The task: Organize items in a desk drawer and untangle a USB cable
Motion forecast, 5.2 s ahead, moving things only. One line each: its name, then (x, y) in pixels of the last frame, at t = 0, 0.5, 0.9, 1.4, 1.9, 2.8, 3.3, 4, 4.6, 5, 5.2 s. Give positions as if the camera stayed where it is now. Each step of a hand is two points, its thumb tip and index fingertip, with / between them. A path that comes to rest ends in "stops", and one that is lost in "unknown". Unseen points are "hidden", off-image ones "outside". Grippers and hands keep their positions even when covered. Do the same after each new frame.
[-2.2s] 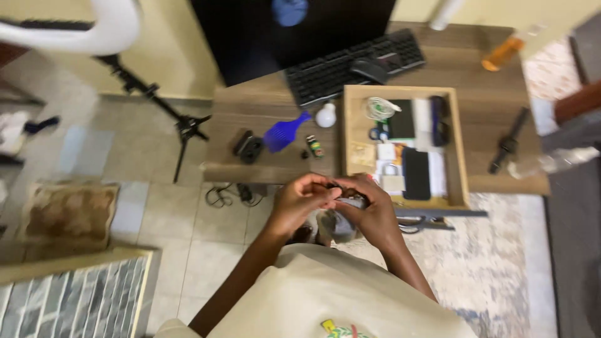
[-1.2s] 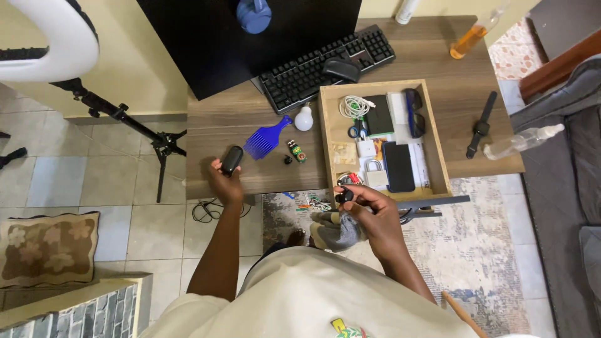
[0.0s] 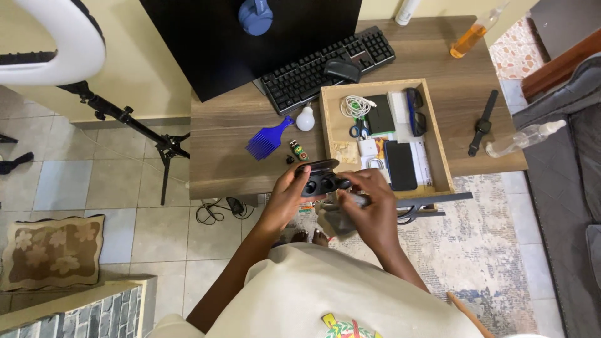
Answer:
black earbud charging case: (319, 179) (325, 183) (324, 182) (327, 181) (313, 183) (240, 165) stops
small black earbud: (343, 183) (324, 193) (320, 193) (322, 191) (323, 190) hidden hidden hidden hidden hidden hidden
small black earbud: (290, 160) (290, 160) (290, 160) (290, 160) (290, 160) (290, 160) (287, 156) (321, 165) (351, 161) (366, 169) (373, 171)
grey and cream cloth: (338, 218) (331, 225) (329, 226) (325, 227) (329, 227) (346, 236) (353, 235) (364, 211) (366, 199) (367, 206) (370, 209)
left hand: (309, 167)/(316, 165) (317, 170)/(329, 167) (312, 171)/(325, 167) (313, 171)/(328, 164) (295, 170)/(306, 167) (231, 166)/(226, 163) (288, 163)/(284, 154) (315, 167)/(321, 160) (353, 167)/(349, 151) (369, 177)/(366, 163) (375, 183)/(370, 163)
right hand: (338, 191)/(339, 173) (326, 203)/(322, 181) (321, 203)/(321, 180) (324, 195)/(328, 183) (325, 197)/(331, 185) (358, 210)/(363, 208) (363, 205)/(369, 211) (388, 198)/(388, 178) (389, 179)/(380, 162) (378, 176)/(377, 162) (383, 175)/(389, 162)

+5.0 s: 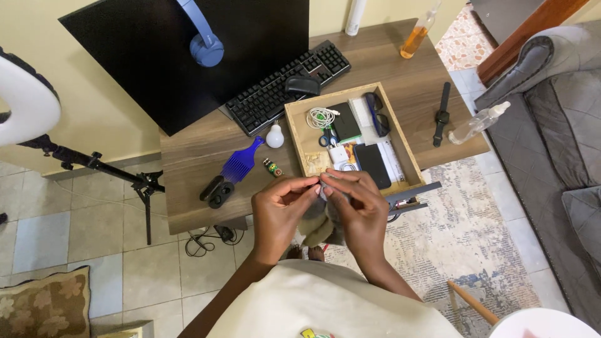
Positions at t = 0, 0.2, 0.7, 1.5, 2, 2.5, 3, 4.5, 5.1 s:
small black earbud: (319, 181) (326, 183) (319, 181) (329, 191) (330, 194) (334, 196) (336, 195) (314, 195) (209, 243)
grey and cream cloth: (321, 218) (330, 218) (319, 214) (339, 221) (340, 220) (341, 219) (343, 219) (335, 221) (262, 176)
left hand: (321, 189)/(316, 176) (328, 194)/(320, 175) (312, 184)/(312, 176) (327, 199)/(324, 181) (338, 203)/(329, 179) (338, 204)/(332, 178) (335, 198)/(332, 182) (316, 202)/(309, 189) (226, 245)/(219, 234)
right hand: (327, 187)/(323, 175) (336, 185)/(341, 171) (320, 196)/(321, 196) (338, 201)/(342, 193) (344, 200)/(348, 193) (343, 197)/(342, 188) (348, 201)/(344, 191) (322, 207)/(325, 199) (238, 123)/(244, 117)

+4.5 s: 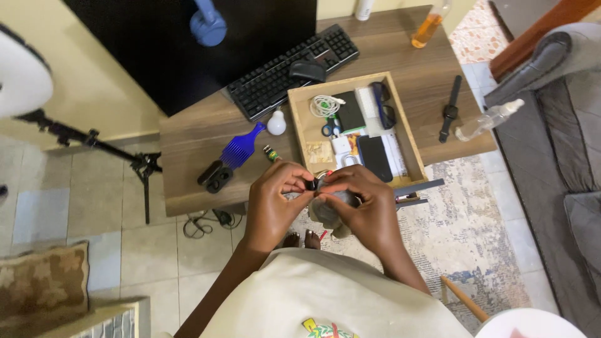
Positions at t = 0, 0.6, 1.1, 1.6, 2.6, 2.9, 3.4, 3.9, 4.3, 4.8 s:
black earbud charging case: (215, 177) (215, 177) (215, 177) (215, 177) (215, 177) (215, 177) (215, 177) (215, 177) (221, 176) (280, 185)
small black earbud: (312, 184) (210, 226) (172, 238) (184, 202) hidden hidden hidden hidden hidden hidden
grey and cream cloth: (332, 212) (290, 156) (188, 98) (220, 127) stops
left hand: (314, 192)/(307, 178) (219, 230)/(214, 218) (180, 242)/(169, 226) (193, 203)/(174, 199) (217, 175)/(204, 174) (216, 178)/(209, 177) (219, 178)/(213, 175) (216, 183)/(189, 178) (218, 187)/(203, 176) (268, 196)/(259, 173)
right hand: (320, 197)/(323, 190) (235, 104)/(241, 98) (130, 61)/(122, 60) (212, 130)/(205, 118) (273, 198)/(267, 192) (274, 196)/(269, 191) (276, 198)/(272, 192) (281, 198)/(275, 192) (288, 198)/(282, 191) (286, 184)/(286, 179)

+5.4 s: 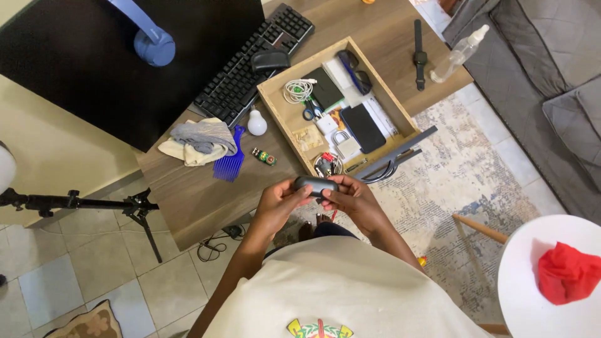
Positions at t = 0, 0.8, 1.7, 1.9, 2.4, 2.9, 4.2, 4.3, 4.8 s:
black earbud charging case: (316, 186) (350, 180) (428, 96) (426, 100) (412, 113) (391, 132) (382, 138) stops
black smartphone: (362, 129) (362, 129) (366, 116) (369, 113) (373, 109) (374, 105) (368, 115) (367, 114) (364, 110)
left hand: (310, 188)/(309, 184) (347, 177)/(345, 172) (382, 136)/(395, 123) (386, 125)/(397, 117) (381, 136)/(400, 107) (378, 128)/(398, 104) (362, 128)/(369, 110) (364, 129)/(366, 110) (377, 133)/(371, 133)
right hand: (325, 193)/(324, 181) (363, 180)/(356, 179) (434, 89)/(440, 81) (431, 93)/(435, 85) (414, 107)/(420, 100) (399, 122)/(397, 122) (380, 124)/(377, 116) (379, 125)/(378, 116) (381, 121)/(382, 110)

